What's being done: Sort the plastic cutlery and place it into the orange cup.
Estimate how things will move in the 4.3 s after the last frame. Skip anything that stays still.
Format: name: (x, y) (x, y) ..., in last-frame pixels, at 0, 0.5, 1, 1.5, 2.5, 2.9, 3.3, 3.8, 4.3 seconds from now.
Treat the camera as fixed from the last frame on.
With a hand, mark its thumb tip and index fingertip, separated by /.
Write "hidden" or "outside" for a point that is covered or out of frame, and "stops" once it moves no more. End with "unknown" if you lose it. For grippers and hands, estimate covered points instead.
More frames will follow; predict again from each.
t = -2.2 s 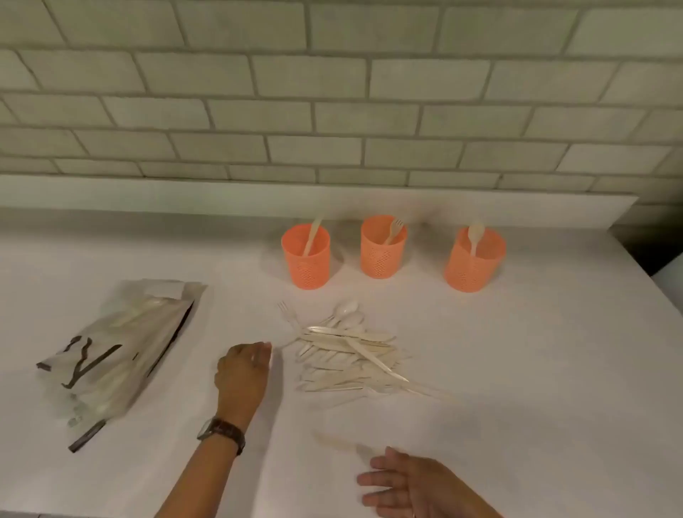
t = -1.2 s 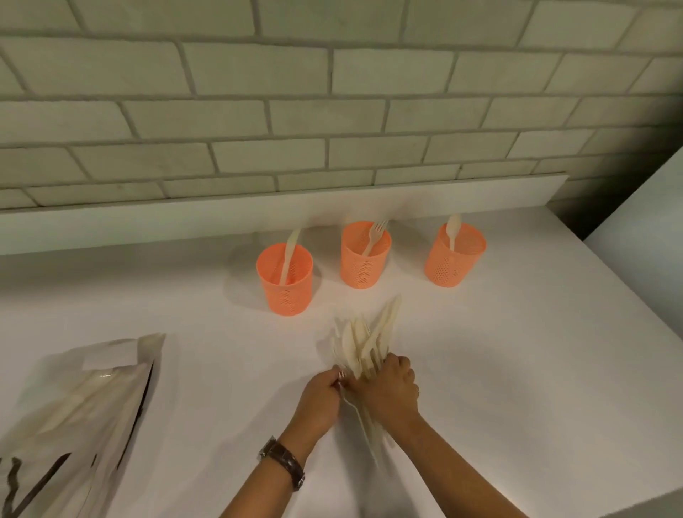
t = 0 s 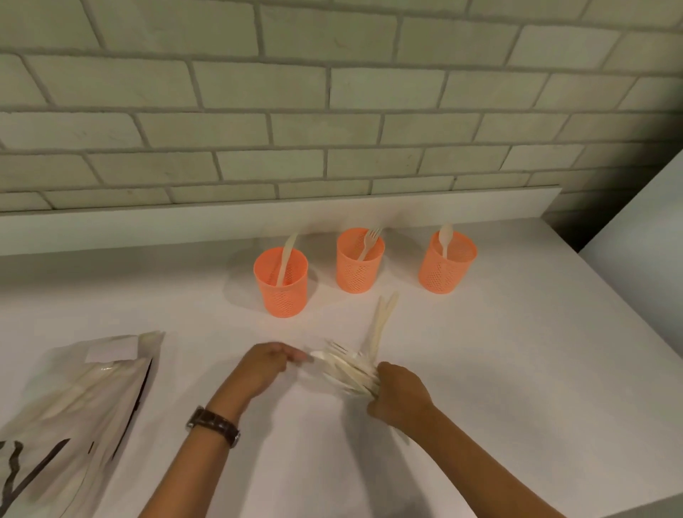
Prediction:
bunch of white plastic cutlery: (361, 376) (486, 366) (476, 361) (421, 335) (409, 364) (412, 346) (413, 338) (414, 330) (426, 335)
pair of cream plastic knives: (379, 324) (384, 315) (362, 358) (318, 383) (337, 337) (294, 297) (274, 256) (301, 269) (301, 269)
left hand: (282, 359)/(307, 359) (387, 337)/(368, 327) (348, 373)/(350, 370) (295, 391)/(309, 388) (354, 355)/(360, 338) (319, 310)/(319, 307) (283, 247)/(281, 248) (292, 293)/(288, 281) (394, 444)/(366, 423)
right hand: (370, 399)/(375, 382) (464, 388)/(459, 390) (448, 385)/(446, 384) (380, 366)/(381, 365) (369, 377)/(364, 362) (369, 362)/(375, 348) (368, 361)/(381, 352) (370, 351)/(377, 339) (385, 333)/(379, 328)

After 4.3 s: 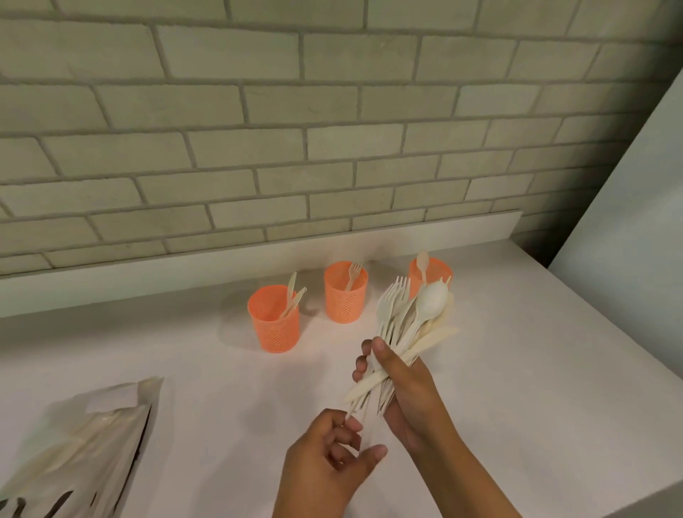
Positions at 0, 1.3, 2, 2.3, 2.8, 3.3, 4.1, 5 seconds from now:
bunch of white plastic cutlery: (401, 342) (515, 310) (512, 313) (505, 328) (507, 327) (505, 316) (496, 318) (500, 325)
white plastic fork: (370, 417) (350, 259) (386, 268) (386, 268) (386, 268) hidden hidden hidden
few white plastic forks: hidden hidden (518, 298) (508, 320) (486, 311) (366, 240) (401, 261) hidden
cream plastic knife: hidden (519, 328) (519, 335) (512, 349) (511, 346) (509, 335) (490, 335) (416, 306)
left hand: (389, 452)/(362, 435) (353, 277)/(347, 278) (487, 332)/(494, 326) (485, 338)/(494, 340) (462, 324)/(474, 318) (358, 238)/(359, 256) (485, 333)/(486, 333) (423, 308)/(426, 304)
right hand: (367, 344)/(365, 344) (496, 322)/(491, 327) (497, 340)/(485, 333) (493, 355)/(469, 342) (483, 344)/(471, 334) (480, 332)/(479, 331) (475, 345)/(470, 326) (488, 357)/(470, 339)

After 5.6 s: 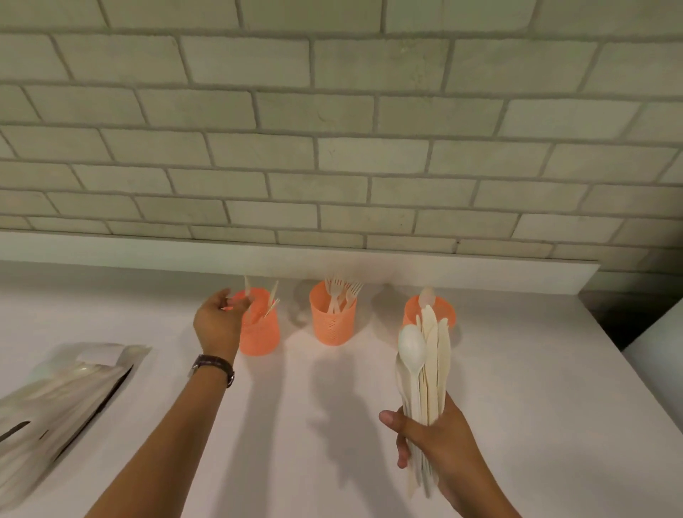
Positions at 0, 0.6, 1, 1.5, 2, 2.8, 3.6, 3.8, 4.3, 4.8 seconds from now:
bunch of white plastic cutlery: (424, 390) (437, 386) (446, 393) (512, 395) (539, 406) (454, 377) (456, 389) (433, 386) (354, 382) (327, 382)
few white plastic spoons: hidden (417, 390) (404, 386) (409, 283) (440, 310) stops
several cream plastic knives: hidden hidden hidden hidden hidden (449, 373) (379, 354) (300, 298) (237, 286) (261, 304)
pair of white plastic forks: hidden hidden hidden hidden hidden hidden (456, 395) (432, 392) (344, 383) (315, 383)
left hand: (247, 296)/(231, 291) (427, 404)/(415, 414) (411, 392)/(414, 395) (416, 284)/(416, 280) (441, 309)/(431, 306) (471, 408)/(445, 400) (391, 361)/(398, 361) (313, 311)/(316, 310) (242, 286)/(237, 286) (253, 339)/(247, 335)
right hand: (382, 421)/(401, 400) (392, 435)/(411, 386) (389, 437)/(412, 385) (461, 415)/(482, 400) (486, 421)/(507, 406) (423, 425)/(435, 391) (435, 390)/(430, 392) (413, 392)/(410, 398) (329, 379)/(331, 387) (279, 404)/(305, 401)

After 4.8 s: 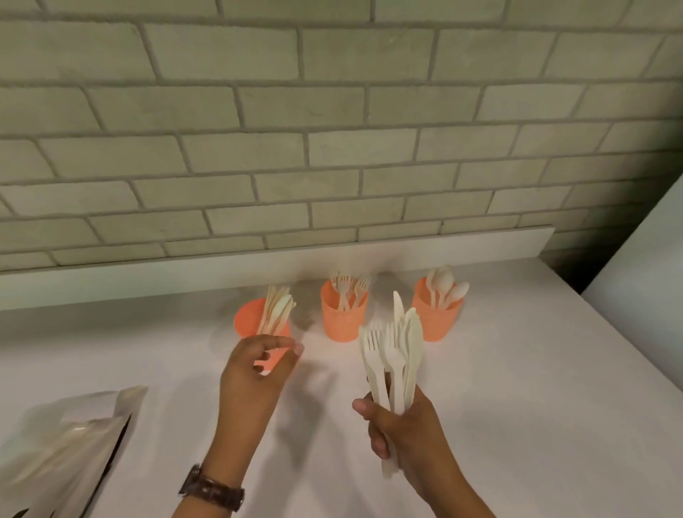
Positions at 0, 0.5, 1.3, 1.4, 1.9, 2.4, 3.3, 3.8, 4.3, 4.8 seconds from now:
bunch of white plastic cutlery: (392, 376) (376, 378) (458, 363) (466, 361) (484, 354) (454, 359) (457, 368) (467, 374) (467, 377) (506, 380)
pair of white plastic forks: (390, 379) (377, 390) (334, 266) (341, 260) (364, 284) hidden hidden hidden hidden hidden
few cream plastic knives: hidden hidden hidden hidden hidden (430, 366) (433, 367) (431, 360) (434, 361) (428, 292)
left hand: (301, 350)/(298, 347) (386, 407)/(364, 399) (335, 269)/(330, 267) (341, 259)/(334, 258) (380, 302)/(375, 298) (440, 359)/(428, 359) (448, 378)/(450, 365) (454, 385)/(446, 365) (442, 378)/(456, 372) (432, 302)/(433, 293)
right hand: (353, 409)/(371, 400) (361, 454)/(347, 399) (433, 374)/(434, 386) (443, 373)/(442, 382) (449, 380)/(453, 373) (459, 359)/(415, 380) (452, 374)/(431, 395) (458, 374)/(424, 397) (454, 376)/(427, 386) (498, 385)/(475, 377)

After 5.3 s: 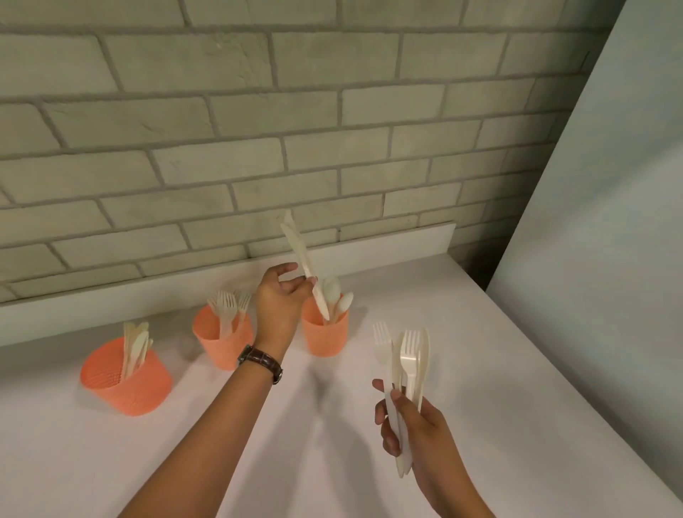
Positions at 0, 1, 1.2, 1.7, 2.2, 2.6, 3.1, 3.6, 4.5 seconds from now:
bunch of white plastic cutlery: (404, 387) (277, 401) (274, 396) (263, 390) (257, 423) (255, 414) (259, 412) (250, 432) (265, 385)
few cream plastic knives: (306, 267) (122, 353) (122, 353) hidden hidden hidden hidden hidden hidden
cream plastic knife: hidden (292, 390) (284, 391) (264, 394) (51, 339) (105, 359) hidden hidden hidden
cream plastic knife: hidden hidden hidden hidden hidden (253, 414) (250, 415) (239, 423) (105, 355)
left hand: (313, 280)/(300, 268) (108, 371)/(84, 359) (146, 374)/(127, 352) (264, 420)/(259, 424) (53, 343)/(58, 342) (123, 365)/(104, 349) (254, 442)/(255, 419) (240, 439)/(236, 432) (104, 357)/(93, 360)
right hand: (392, 389)/(371, 385) (263, 404)/(245, 412) (250, 416)/(240, 406) (238, 433)/(232, 418) (249, 440)/(244, 435) (258, 419)/(237, 429) (267, 418)/(245, 458) (244, 426)/(215, 428) (238, 406)/(252, 415)

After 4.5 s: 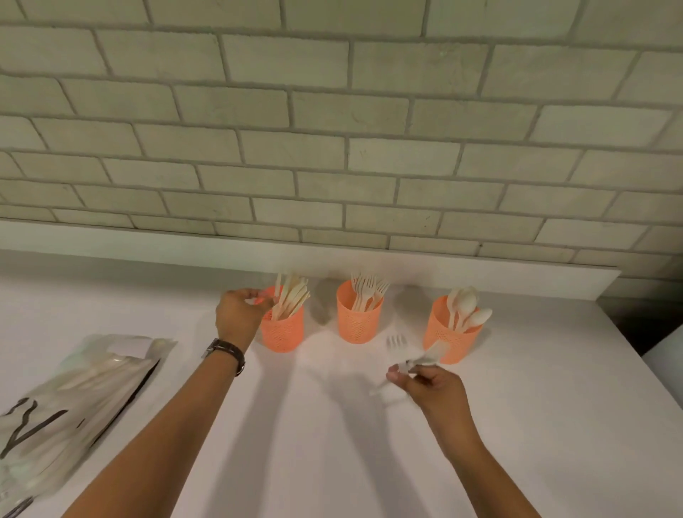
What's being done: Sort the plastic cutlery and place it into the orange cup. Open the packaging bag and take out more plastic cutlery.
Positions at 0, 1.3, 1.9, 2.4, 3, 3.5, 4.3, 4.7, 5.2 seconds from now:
translucent Dazy zip bag: (69, 406) (69, 406) (68, 410) (26, 412) (6, 419) outside outside outside outside
left hand: (278, 297)/(268, 296) (19, 384)/(26, 382) outside outside outside outside outside outside outside
right hand: (385, 374)/(394, 386) (169, 425)/(161, 444) outside/(63, 455) outside/(24, 497) (36, 319)/(72, 332) outside/(2, 277) outside (30, 269)/(8, 273) outside

